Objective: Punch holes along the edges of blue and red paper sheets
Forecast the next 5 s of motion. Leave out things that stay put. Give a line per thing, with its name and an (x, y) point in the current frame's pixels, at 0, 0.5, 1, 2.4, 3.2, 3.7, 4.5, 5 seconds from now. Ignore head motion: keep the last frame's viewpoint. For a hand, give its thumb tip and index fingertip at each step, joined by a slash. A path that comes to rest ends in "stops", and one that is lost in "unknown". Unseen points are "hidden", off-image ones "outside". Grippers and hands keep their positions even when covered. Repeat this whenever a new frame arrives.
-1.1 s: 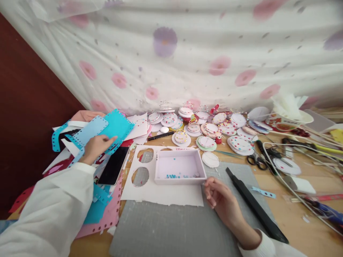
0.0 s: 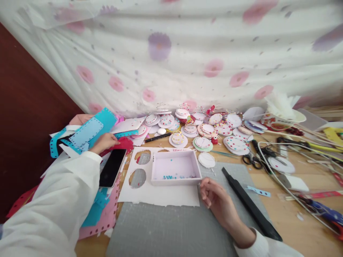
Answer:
red punched paper sheet: (123, 144) (133, 144) (188, 211) (186, 254) (184, 235) (199, 225) (199, 225) (198, 223)
black utility knife: (251, 205) (251, 205) (251, 205) (251, 205) (246, 201) (245, 215) (242, 249) outside
right hand: (204, 183)/(202, 187) (201, 199)/(199, 188) (201, 204)/(202, 206) (198, 235)/(200, 247) (245, 207)/(245, 193) unknown

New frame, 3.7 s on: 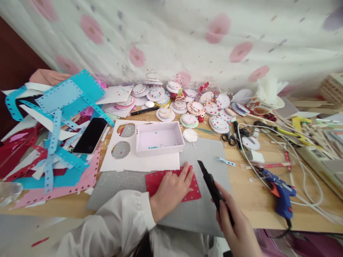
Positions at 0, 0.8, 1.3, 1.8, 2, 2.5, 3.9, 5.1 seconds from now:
small green hole punch: hidden hidden hidden hidden hidden (163, 181) (96, 150) (125, 161)
pale pink shallow box: (160, 138) (160, 138) (160, 138) (160, 138) (160, 138) (160, 138) (160, 138) (162, 153)
red punched paper sheet: (173, 186) (172, 186) (172, 184) (172, 183) (171, 186) (179, 181) (164, 174) (156, 193)
black utility knife: (210, 178) (202, 199) (211, 224) (252, 233) (221, 185) (214, 172) stops
narrow red punched paper strip: hidden hidden hidden hidden hidden hidden (122, 143) (97, 145)
left hand: (190, 189)/(192, 171) (182, 186)/(188, 171) (180, 187)/(187, 172) (193, 206)/(187, 172) (191, 200)/(187, 177) (179, 177)/(168, 191) (112, 138)/(113, 144) (138, 158)/(141, 157)

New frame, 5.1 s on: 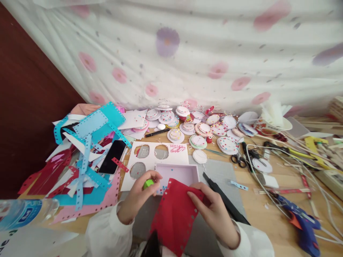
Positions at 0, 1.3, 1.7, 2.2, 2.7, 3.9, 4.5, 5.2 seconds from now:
small green hole punch: (148, 184) hidden hidden (169, 201) (187, 168) (179, 185) (176, 176) (175, 182)
red punched paper sheet: (176, 216) (171, 234) (169, 236) (168, 235) (162, 214) (163, 211) (169, 209) (162, 211)
left hand: (159, 183)/(161, 180) (166, 202)/(172, 207) (166, 206)/(172, 211) (167, 201)/(173, 207) (172, 186)/(170, 184) (168, 178)/(163, 183) (168, 179)/(165, 183) (169, 182)/(166, 187)
right hand: (189, 193)/(186, 195) (167, 209)/(166, 201) (170, 211)/(166, 206) (169, 208)/(170, 205) (189, 174)/(188, 166) (178, 195)/(172, 183) (174, 185)/(171, 172) (172, 192)/(171, 184)

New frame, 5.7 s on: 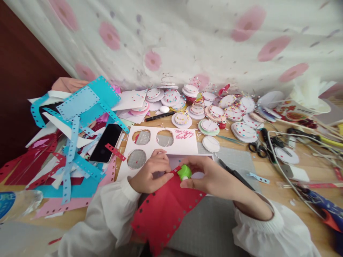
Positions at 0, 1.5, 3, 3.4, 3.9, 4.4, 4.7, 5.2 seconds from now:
red punched paper sheet: (166, 210) (163, 211) (164, 200) (164, 204) (161, 207) (166, 209) (163, 214) (162, 205)
left hand: (173, 173)/(167, 181) (177, 181)/(169, 180) (178, 173)/(166, 180) (178, 172)/(165, 179) (192, 192)/(176, 176) (185, 186)/(169, 177) (176, 173)/(164, 178) (177, 171)/(168, 175)
right hand: (180, 184)/(180, 174) (178, 184)/(178, 177) (185, 180)/(184, 174) (185, 177)/(183, 172) (189, 181)/(176, 175) (184, 180)/(180, 171) (184, 182)/(186, 178) (186, 178)/(185, 174)

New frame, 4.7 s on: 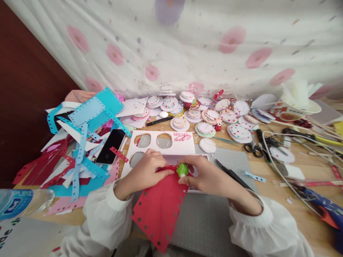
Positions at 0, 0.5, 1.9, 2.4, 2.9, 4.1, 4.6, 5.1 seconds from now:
small green hole punch: (183, 170) (184, 168) (182, 174) (186, 170) (187, 169) (184, 169) (195, 164) (201, 157)
red punched paper sheet: (161, 207) (161, 199) (159, 203) (166, 202) (163, 204) (161, 200) (164, 201) (156, 198)
left hand: (173, 171)/(162, 175) (174, 169)/(166, 173) (190, 190)/(178, 176) (178, 181)/(180, 172) (171, 171)/(173, 170) (187, 183)/(188, 165) (176, 171)/(179, 165) (171, 167)/(173, 169)
right hand: (180, 179)/(182, 175) (183, 175)/(181, 172) (188, 179)/(182, 180) (186, 179)/(182, 175) (186, 177)/(181, 172) (188, 175)/(181, 171) (192, 165)/(193, 168) (199, 162)/(199, 159)

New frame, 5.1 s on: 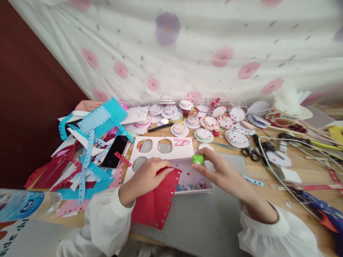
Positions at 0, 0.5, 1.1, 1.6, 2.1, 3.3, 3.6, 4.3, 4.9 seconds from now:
small green hole punch: (198, 159) (204, 172) stops
pale pink shallow box: (185, 176) (174, 160) (169, 153) stops
red punched paper sheet: (157, 198) (153, 188) (162, 220) (179, 208) (176, 211) (179, 214) (178, 213) (172, 215) (166, 187)
left hand: (171, 169)/(173, 171) (153, 161)/(156, 159) (183, 195)/(188, 190) (178, 184)/(178, 178) (177, 180)/(178, 181) (178, 184)/(179, 187) (177, 185)/(177, 189) (177, 184)/(177, 188) (176, 201)/(180, 182)
right hand: (196, 164)/(196, 161) (202, 176)/(199, 171) (207, 179)/(208, 169) (189, 180)/(188, 181) (191, 184)/(181, 183) (185, 185)/(188, 192) (184, 186)/(188, 193) (184, 189)/(185, 195) (207, 183)/(204, 175)

